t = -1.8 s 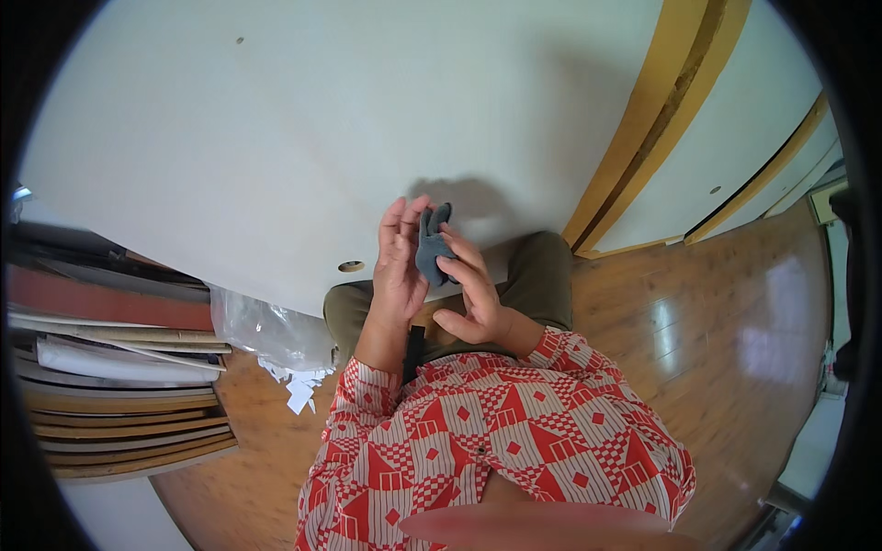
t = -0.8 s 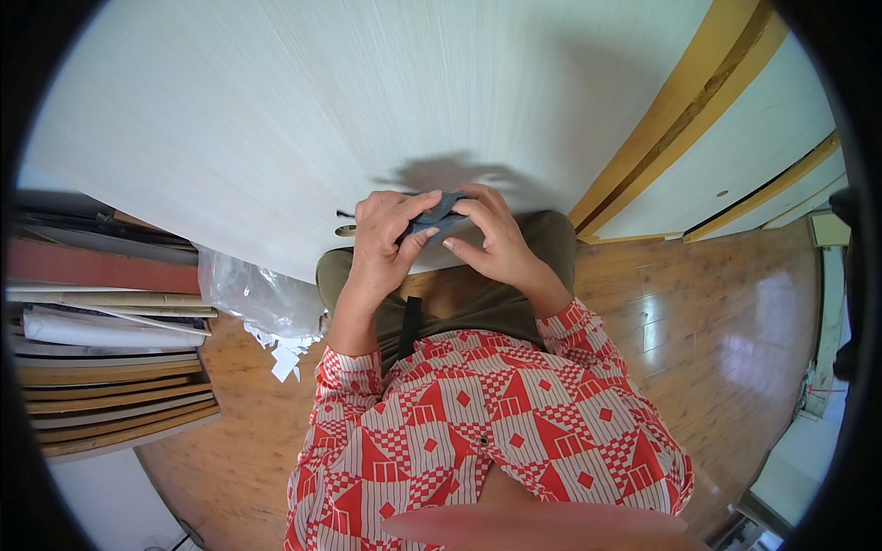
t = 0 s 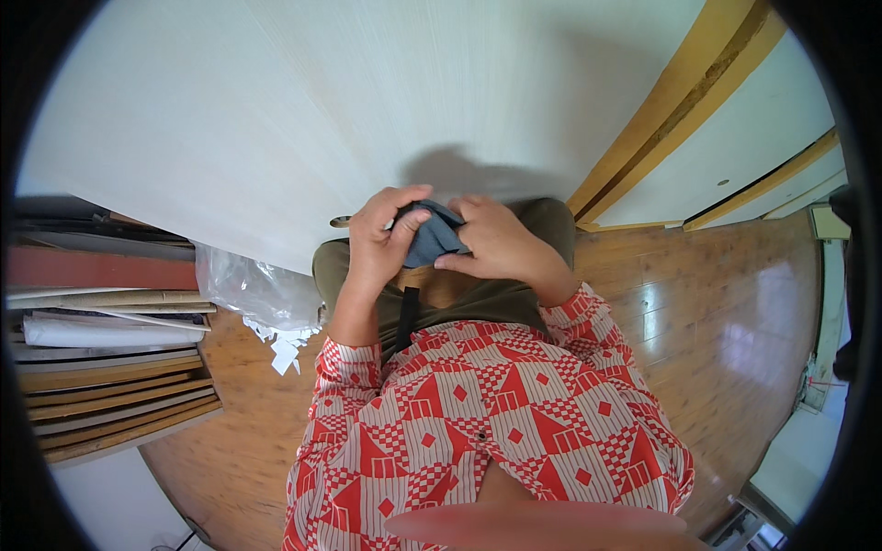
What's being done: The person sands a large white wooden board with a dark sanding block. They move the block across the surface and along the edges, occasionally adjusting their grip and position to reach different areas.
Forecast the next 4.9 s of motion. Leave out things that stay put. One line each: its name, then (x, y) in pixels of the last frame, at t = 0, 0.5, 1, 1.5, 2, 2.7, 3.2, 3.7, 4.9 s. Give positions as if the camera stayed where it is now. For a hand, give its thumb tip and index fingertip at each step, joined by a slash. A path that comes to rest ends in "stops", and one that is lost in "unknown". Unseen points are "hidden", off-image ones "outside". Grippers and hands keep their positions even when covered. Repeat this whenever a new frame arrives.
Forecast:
dark gray folded cloth pad: (431, 231) (424, 210) (411, 217) (421, 208) (428, 200) (432, 193) (440, 199) (456, 198) (593, 89)
left hand: (425, 210)/(422, 188) (387, 182)/(380, 159) (375, 185)/(375, 169) (338, 183)/(337, 167) (359, 190)/(350, 170) (435, 202)/(421, 168) (411, 203)/(398, 158) (412, 195)/(405, 184) (440, 126)/(444, 103)
right hand: (445, 264)/(454, 237) (459, 213)/(459, 164) (442, 242)/(442, 218) (488, 192)/(484, 180) (487, 166)/(493, 157) (424, 230)/(432, 188) (477, 191)/(480, 166) (482, 185)/(480, 171) (565, 100)/(615, 85)

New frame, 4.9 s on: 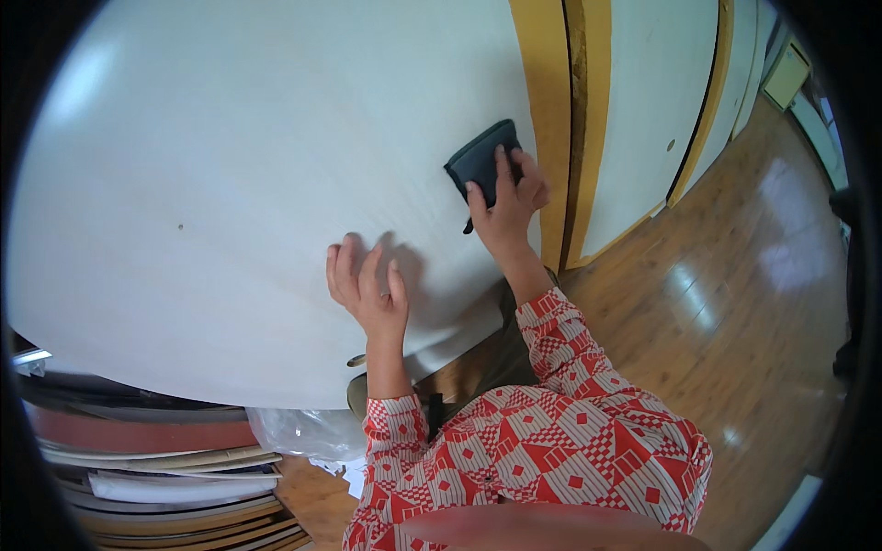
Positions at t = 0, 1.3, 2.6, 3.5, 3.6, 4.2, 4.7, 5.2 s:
dark gray folded cloth pad: (485, 165) (438, 210) (398, 222) (461, 101) (521, 74) (404, 167) (355, 167) (495, 87)
left hand: (387, 262)/(378, 247) (398, 289)/(368, 258) (371, 261)/(348, 232) (348, 271)/(321, 246) (350, 272)/(320, 248) (332, 288)/(303, 272) (331, 290)/(295, 276) (308, 302)/(275, 289)
right hand: (472, 187)/(497, 151) (423, 251)/(411, 218) (390, 248)/(373, 226) (445, 134)/(452, 93) (501, 87)/(516, 53) (400, 199)/(382, 175) (357, 205)/(335, 176) (460, 103)/(486, 58)

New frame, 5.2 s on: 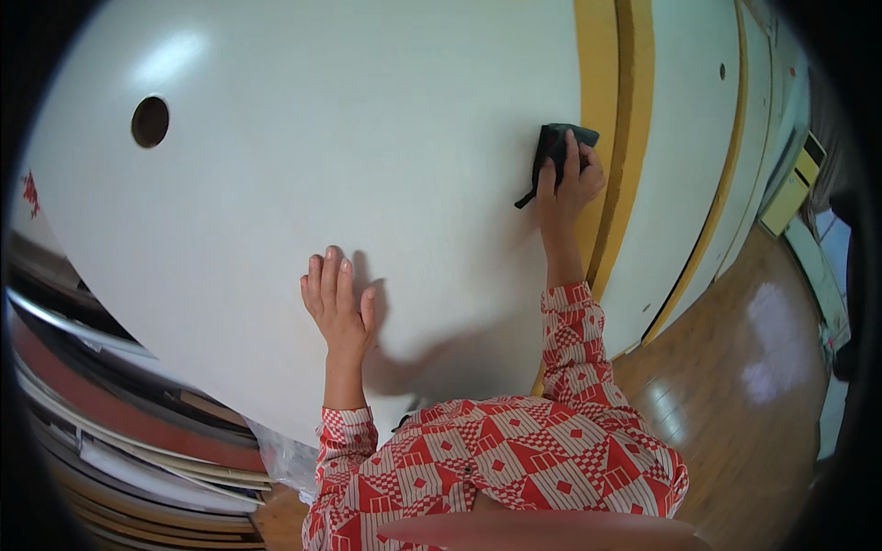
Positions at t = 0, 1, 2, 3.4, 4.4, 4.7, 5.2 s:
dark gray folded cloth pad: (562, 156) (463, 196) (239, 327) (290, 276) (218, 375) (250, 347) (243, 385)
left hand: (366, 286)/(346, 259) (379, 316)/(356, 295) (268, 322)/(237, 309) (342, 289)/(302, 263) (250, 361)/(209, 358) (297, 336)/(250, 328) (279, 367)/(239, 366)
right hand: (535, 163)/(560, 132) (445, 223)/(454, 181) (428, 258)/(426, 231) (455, 248)/(450, 214) (431, 302)/(417, 280) (430, 303)/(415, 283) (432, 304)/(415, 288)

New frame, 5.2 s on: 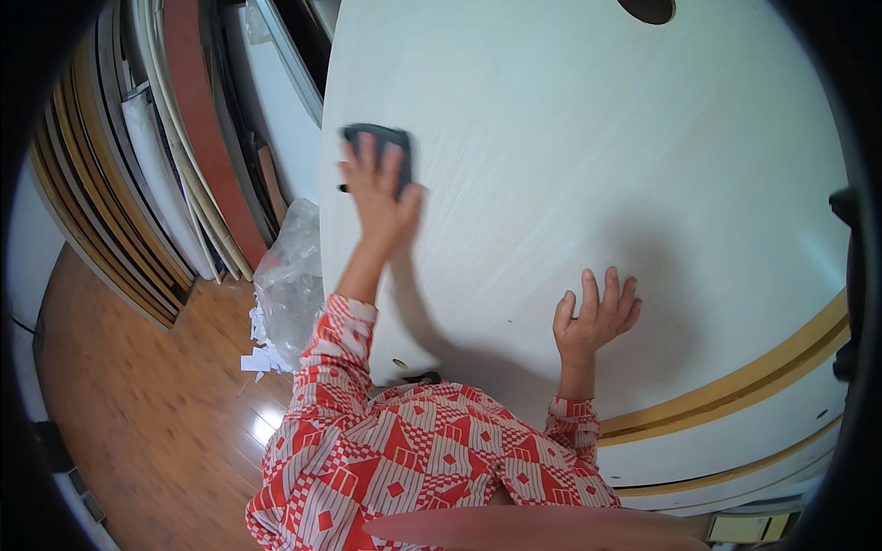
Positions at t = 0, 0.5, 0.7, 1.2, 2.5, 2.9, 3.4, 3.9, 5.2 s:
dark gray folded cloth pad: (376, 160) (470, 258) (513, 294) (380, 99) (483, 148) (575, 320) (446, 217) (511, 307) (648, 333)
left hand: (418, 184)/(395, 145) (492, 295)/(499, 267) (514, 324)/(533, 304) (433, 128)/(404, 81) (527, 201)/(519, 150) (558, 348)/(588, 335) (480, 260)/(477, 223) (508, 334)/(528, 318) (541, 295)/(557, 267)
right hand: (576, 290)/(586, 271) (575, 294)/(583, 274) (568, 296)/(575, 277) (553, 308)/(559, 290) (607, 334)/(633, 325) (595, 339)/(618, 326) (571, 342)/(595, 327) (577, 357)/(596, 342) (607, 329)/(640, 321)

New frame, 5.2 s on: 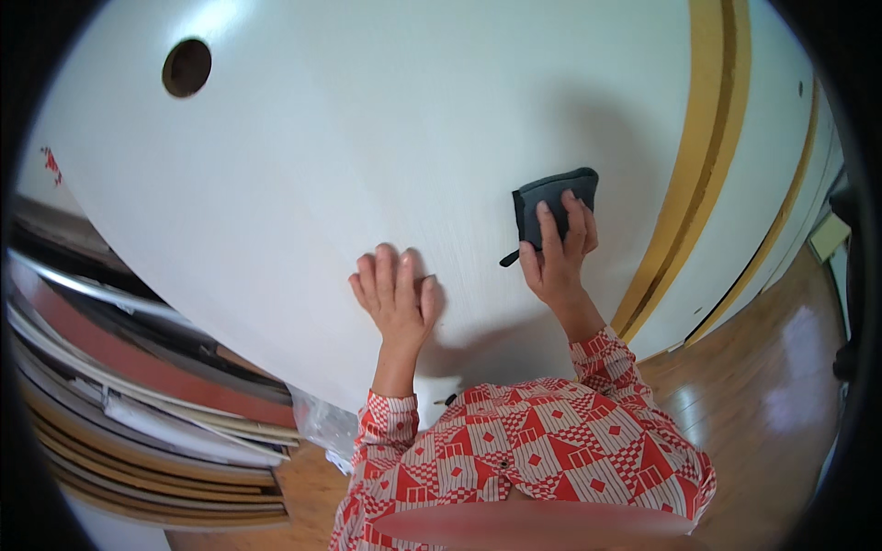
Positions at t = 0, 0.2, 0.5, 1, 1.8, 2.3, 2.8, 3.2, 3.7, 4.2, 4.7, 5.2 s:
dark gray folded cloth pad: (554, 208) (452, 234) (473, 171) (492, 234) (538, 232) (622, 201) (570, 254) (562, 278) (600, 267) (575, 253) (483, 281) (450, 252)
left hand: (428, 281)/(407, 254) (423, 294)/(391, 262) (421, 290)/(388, 263) (446, 275)/(429, 247) (467, 278)/(466, 251) (471, 280)/(475, 255) (479, 288)/(484, 266) (479, 294)/(487, 272) (473, 293)/(484, 276) (462, 295)/(469, 272) (418, 284)/(408, 259) (390, 280)/(377, 254)
right hand: (516, 244)/(530, 210) (446, 269)/(433, 242) (465, 218)/(449, 189) (477, 269)/(473, 237) (522, 253)/(526, 226) (594, 219)/(609, 200) (543, 273)/(550, 261) (543, 286)/(557, 274) (584, 268)/(599, 257) (553, 272)/(564, 249) (480, 291)/(470, 279) (463, 265)/(445, 250)

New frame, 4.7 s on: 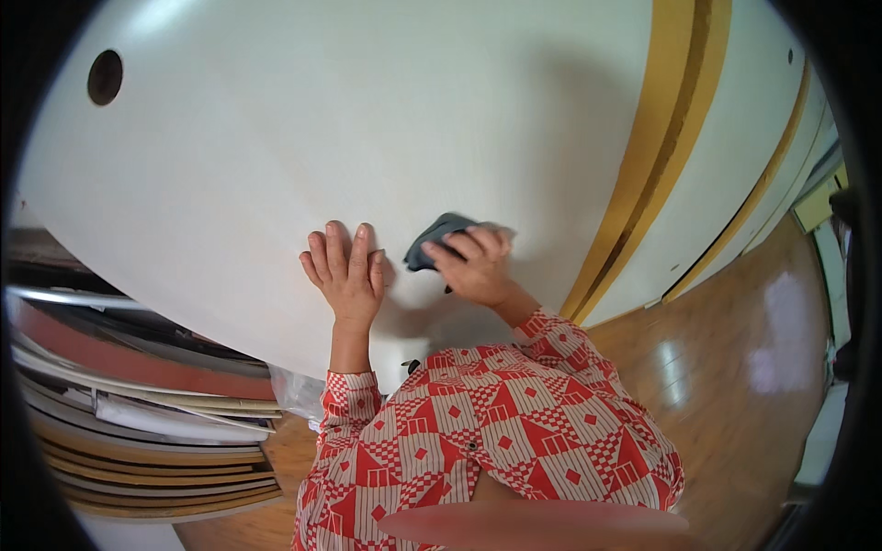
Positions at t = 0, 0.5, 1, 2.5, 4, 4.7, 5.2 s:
dark gray folded cloth pad: (446, 244) (408, 215) (404, 114) (308, 158) (337, 263) (548, 82) (421, 166)
left hand: (376, 252)/(363, 226) (346, 250)/(328, 224) (346, 248)/(322, 225) (319, 264)/(290, 244) (332, 301)/(308, 292) (332, 231)/(290, 212) (373, 208)/(353, 172)
right hand: (445, 254)/(432, 242) (423, 228)/(402, 213) (417, 151)/(386, 127) (334, 194)/(297, 184) (353, 275)/(327, 263) (519, 110)/(533, 71) (419, 190)/(407, 165)

